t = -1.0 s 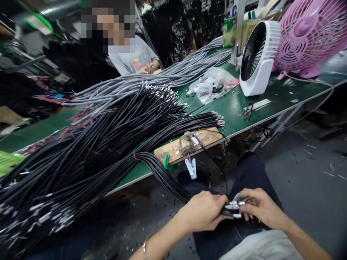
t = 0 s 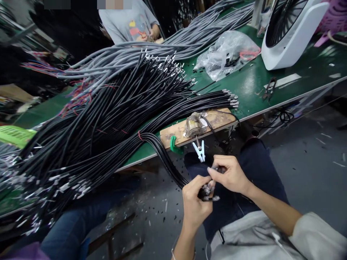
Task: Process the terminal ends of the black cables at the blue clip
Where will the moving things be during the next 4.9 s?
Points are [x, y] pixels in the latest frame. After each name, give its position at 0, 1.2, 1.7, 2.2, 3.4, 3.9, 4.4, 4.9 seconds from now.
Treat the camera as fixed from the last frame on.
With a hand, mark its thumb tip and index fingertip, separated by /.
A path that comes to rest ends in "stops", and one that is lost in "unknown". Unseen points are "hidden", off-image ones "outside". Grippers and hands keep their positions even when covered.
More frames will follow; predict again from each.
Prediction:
left hand: [211, 183]/[215, 182] [214, 178]/[215, 181] [206, 179]/[207, 199] [201, 180]/[205, 193] [209, 179]/[208, 182] [201, 169]/[202, 172] [206, 174]/[208, 176] [204, 182]/[201, 164]
right hand: [207, 169]/[214, 178] [218, 170]/[214, 172] [215, 188]/[206, 173] [203, 187]/[206, 188] [207, 170]/[214, 178] [196, 139]/[196, 153] [214, 146]/[210, 159] [203, 183]/[198, 186]

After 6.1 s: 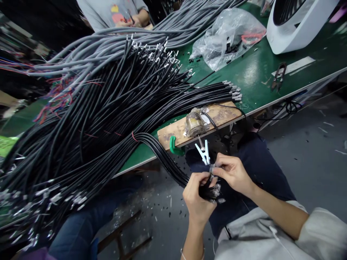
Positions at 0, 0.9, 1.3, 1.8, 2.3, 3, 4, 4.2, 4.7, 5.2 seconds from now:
left hand: [212, 180]/[212, 179] [206, 175]/[210, 185] [205, 174]/[210, 179] [212, 185]/[213, 186] [209, 179]/[206, 182] [201, 183]/[205, 188] [209, 174]/[212, 177] [209, 170]/[213, 170] [210, 181]/[210, 185] [215, 183]/[216, 181]
right hand: [210, 171]/[216, 177] [209, 170]/[215, 175] [215, 175]/[212, 165] [220, 170]/[221, 185] [206, 140]/[205, 156] [212, 186]/[203, 178] [204, 139]/[197, 153] [206, 139]/[200, 155] [221, 170]/[221, 168] [217, 179]/[216, 175]

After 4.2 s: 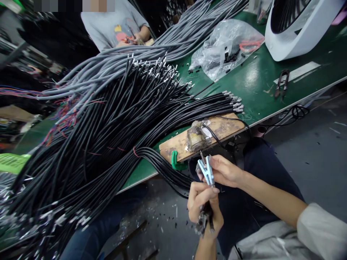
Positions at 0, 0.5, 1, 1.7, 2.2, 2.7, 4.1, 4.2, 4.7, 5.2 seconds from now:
black cable bundle with red band: [144, 152] [144, 154] [147, 162] [145, 160] [143, 161] [145, 159] [141, 156] [141, 155] [142, 156] [143, 158]
left hand: [213, 189]/[218, 191] [215, 201]/[215, 206] [220, 204]/[221, 202] [217, 197]/[220, 198] [213, 198]/[217, 215] [209, 201]/[214, 210] [213, 196]/[208, 201] [214, 192]/[210, 196] [214, 196]/[216, 197] [210, 201]/[212, 200]
right hand: [208, 157]/[203, 173] [226, 190]/[226, 187] [222, 201]/[221, 197] [225, 190]/[222, 194] [222, 202]/[217, 200] [219, 201]/[218, 206] [204, 163]/[204, 174] [204, 161]/[202, 174] [220, 155]/[212, 170] [220, 200]/[224, 196]

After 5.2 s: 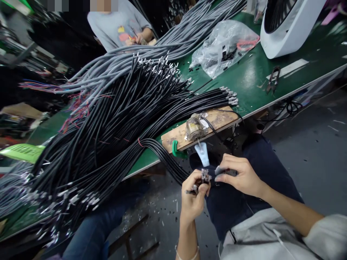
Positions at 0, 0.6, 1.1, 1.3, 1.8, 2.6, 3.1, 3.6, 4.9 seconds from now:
left hand: [205, 181]/[208, 182] [212, 193]/[220, 183] [214, 182]/[213, 182] [210, 180]/[212, 181] [213, 183]/[212, 189] [212, 180]/[215, 188] [213, 179]/[209, 182] [210, 170]/[209, 173] [210, 183]/[216, 176]
right hand: [214, 178]/[218, 176] [212, 167]/[220, 177] [212, 171]/[215, 177] [215, 172]/[209, 175] [212, 171]/[211, 174] [215, 180]/[219, 186] [205, 143]/[206, 157] [202, 142]/[201, 157] [219, 168]/[216, 169]

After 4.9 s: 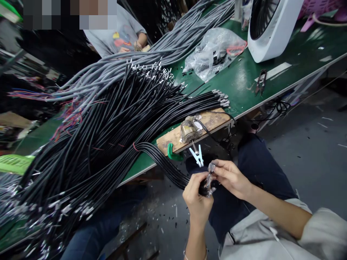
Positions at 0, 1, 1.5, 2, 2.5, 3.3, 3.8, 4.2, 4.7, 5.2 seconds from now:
left hand: [205, 183]/[211, 177] [209, 180]/[211, 175] [201, 177]/[206, 190] [203, 175]/[206, 182] [205, 174]/[207, 180] [205, 182]/[201, 185] [204, 170]/[200, 175] [208, 176]/[214, 179] [210, 177]/[210, 179] [204, 176]/[210, 187]
right hand: [213, 168]/[211, 169] [212, 167]/[214, 170] [207, 178]/[204, 172] [213, 167]/[212, 167] [211, 163]/[208, 166] [200, 146]/[204, 155] [197, 143]/[194, 156] [212, 165]/[213, 164] [210, 168]/[214, 177] [211, 167]/[208, 175]

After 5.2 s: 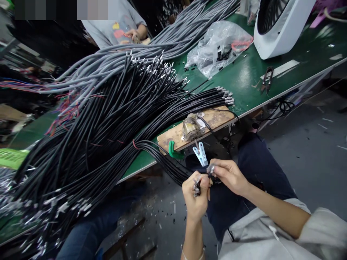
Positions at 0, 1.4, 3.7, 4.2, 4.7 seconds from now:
right hand: [214, 166]/[211, 175] [220, 163]/[216, 160] unknown

